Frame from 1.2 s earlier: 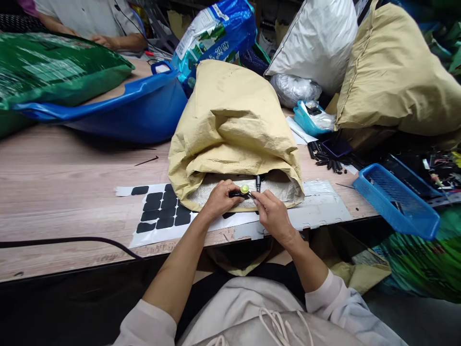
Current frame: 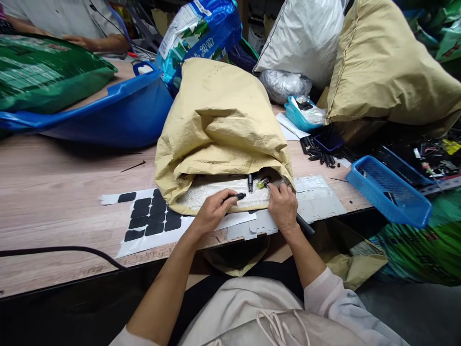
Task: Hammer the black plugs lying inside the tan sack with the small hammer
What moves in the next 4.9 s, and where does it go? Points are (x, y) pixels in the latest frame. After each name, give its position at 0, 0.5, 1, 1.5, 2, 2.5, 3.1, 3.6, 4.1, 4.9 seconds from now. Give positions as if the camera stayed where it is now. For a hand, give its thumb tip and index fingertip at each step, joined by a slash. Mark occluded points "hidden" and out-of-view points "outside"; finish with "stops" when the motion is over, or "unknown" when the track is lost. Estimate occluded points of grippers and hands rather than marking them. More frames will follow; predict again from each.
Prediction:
small hammer with yellow-green tip: (267, 185) (266, 184) (266, 184) (266, 185) (266, 184) (266, 184) (266, 186) (240, 188) (241, 191) (264, 183)
black plug: hidden hidden hidden hidden hidden (230, 178) (229, 193) stops
left hand: (236, 199)/(238, 201) (244, 253)/(248, 249) (246, 265)/(249, 259) (225, 177)/(228, 176) (233, 166)/(228, 163) (230, 182)/(230, 178) (231, 197)/(231, 192) (233, 197)/(233, 193) stops
right hand: (273, 191)/(269, 184) (272, 192)/(268, 185) (273, 192)/(269, 184) (272, 192)/(269, 185) (271, 192)/(268, 184) (271, 192)/(269, 184) (272, 191)/(269, 187) (247, 196)/(239, 185) (251, 198)/(242, 188) (271, 191)/(267, 182)

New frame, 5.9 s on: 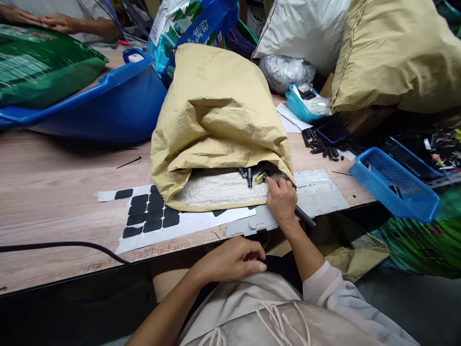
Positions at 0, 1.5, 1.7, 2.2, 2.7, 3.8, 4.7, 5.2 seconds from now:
small hammer with yellow-green tip: (264, 178) (264, 179) (251, 182) (245, 183) (261, 178) stops
black plug: (249, 177) (236, 189) (234, 190) (234, 190) (235, 190) hidden hidden hidden
black plug: (243, 172) (243, 172) (243, 172) (243, 172) (243, 172) (243, 172) (237, 170) (227, 189)
left hand: (263, 268)/(263, 265) (235, 193)/(237, 187) (235, 194)/(237, 189) (235, 194)/(237, 189) (234, 195)/(236, 189) (241, 250)/(247, 242) (248, 168)/(234, 169) (229, 192)/(228, 188)
right hand: (270, 186)/(267, 177) (271, 186)/(266, 178) (258, 188)/(251, 180) (253, 191)/(245, 183) (268, 185)/(261, 177) (269, 188)/(264, 180) stops

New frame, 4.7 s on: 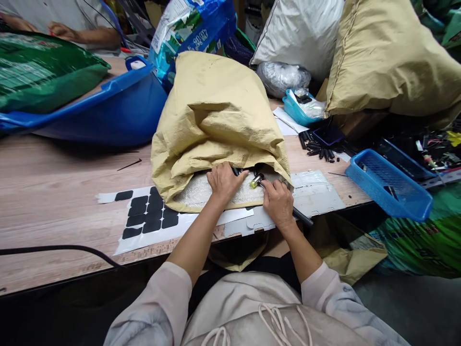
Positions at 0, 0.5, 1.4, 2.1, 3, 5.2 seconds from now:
small hammer with yellow-green tip: (259, 183) (259, 182) (239, 184) (256, 189) stops
black plug: (236, 172) (226, 190) (227, 191) (226, 191) hidden hidden
left hand: (246, 170)/(232, 171) (228, 193)/(227, 189) (230, 194)/(229, 191) (230, 195)/(227, 191) (247, 248)/(251, 244) (251, 148)/(253, 152)
right hand: (266, 189)/(262, 181) (267, 189)/(262, 181) (248, 191)/(239, 182) (265, 192)/(257, 187) stops

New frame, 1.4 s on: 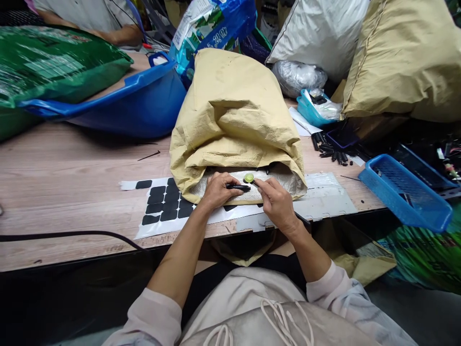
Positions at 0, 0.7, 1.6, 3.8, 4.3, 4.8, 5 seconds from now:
small hammer with yellow-green tip: (252, 182) (266, 187) stops
left hand: (241, 191)/(240, 187) (241, 192)/(238, 188) (254, 245)/(257, 241) (265, 147)/(265, 151) unknown
right hand: (261, 188)/(251, 179) (276, 191)/(268, 185) stops

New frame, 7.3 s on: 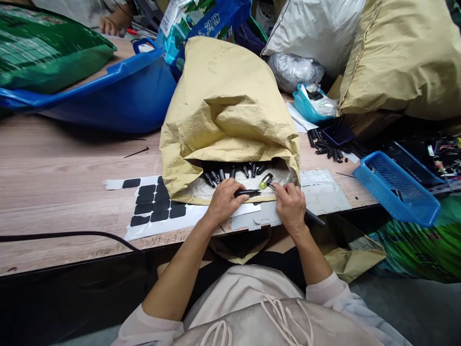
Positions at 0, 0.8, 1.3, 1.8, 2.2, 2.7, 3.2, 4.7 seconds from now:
small hammer with yellow-green tip: (269, 184) (269, 184) (269, 183) (269, 183) (268, 183) (269, 184) (258, 183) (268, 181)
black plug: (247, 192) (263, 256) hidden hidden hidden hidden hidden hidden
black plug: (210, 180) (210, 180) (210, 180) (207, 178) (213, 185) (243, 191) (243, 192) (262, 260)
left hand: (246, 194)/(245, 193) (259, 253)/(258, 254) (247, 254)/(251, 247) (210, 173)/(209, 171) (216, 189)/(212, 178) (245, 194)/(244, 190) (245, 195)/(246, 191) (263, 259)/(263, 259)
right hand: (280, 190)/(273, 183) (277, 191)/(272, 183) (277, 191)/(272, 183) (277, 191)/(272, 183) (276, 191)/(272, 183) (277, 190)/(273, 182) (267, 194)/(257, 182) (276, 188)/(272, 181)

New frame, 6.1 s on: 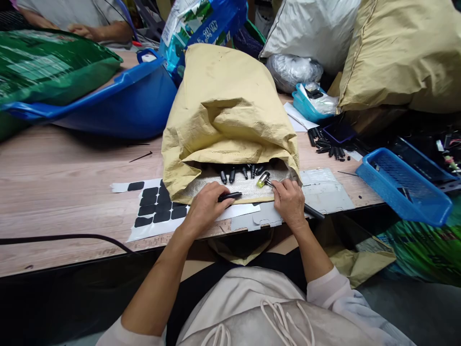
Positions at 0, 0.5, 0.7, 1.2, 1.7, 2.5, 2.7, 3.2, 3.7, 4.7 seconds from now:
small hammer with yellow-green tip: (267, 182) (258, 180) (246, 186) (246, 191) (265, 181) (264, 182) (264, 181) (264, 182) (265, 182) (248, 183)
black plug: (223, 177) (223, 177) (223, 177) (223, 177) (223, 177) (223, 177) (223, 177) (218, 176) (239, 191) (239, 189)
left hand: (231, 198)/(228, 197) (237, 197)/(236, 194) (238, 197)/(237, 194) (238, 197)/(237, 194) (237, 197)/(235, 194) (250, 240)/(253, 234) (247, 262)/(252, 256) (222, 176)/(217, 178) (236, 195)/(239, 189) (237, 194)/(237, 190)
right hand: (274, 188)/(270, 182) (266, 189)/(258, 179) (255, 196)/(245, 185) (258, 198)/(248, 190) (274, 186)/(268, 182) (273, 188)/(267, 182) (272, 188)/(267, 182) (273, 188)/(267, 182) (272, 188)/(267, 182) (256, 192)/(246, 185)

